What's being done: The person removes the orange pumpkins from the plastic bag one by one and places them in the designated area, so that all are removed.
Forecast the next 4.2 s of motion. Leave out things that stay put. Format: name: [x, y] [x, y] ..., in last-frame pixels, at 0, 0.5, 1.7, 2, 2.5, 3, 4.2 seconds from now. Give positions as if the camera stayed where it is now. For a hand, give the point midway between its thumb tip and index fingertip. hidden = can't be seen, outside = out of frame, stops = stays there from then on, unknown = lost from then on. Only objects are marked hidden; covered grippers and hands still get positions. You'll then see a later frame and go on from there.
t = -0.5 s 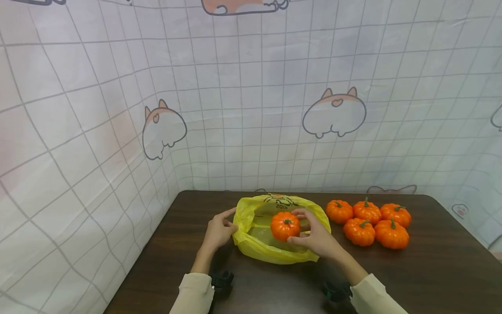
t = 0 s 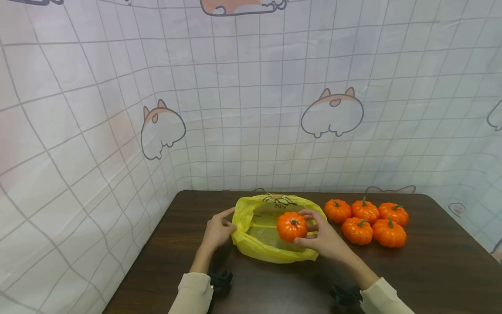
small orange pumpkin: [292, 227] [300, 226] [328, 225] [338, 225] [357, 233] [368, 242] [382, 255]
right hand: [293, 224] [302, 223] [331, 222] [341, 222] [358, 227] [370, 236] [382, 249]

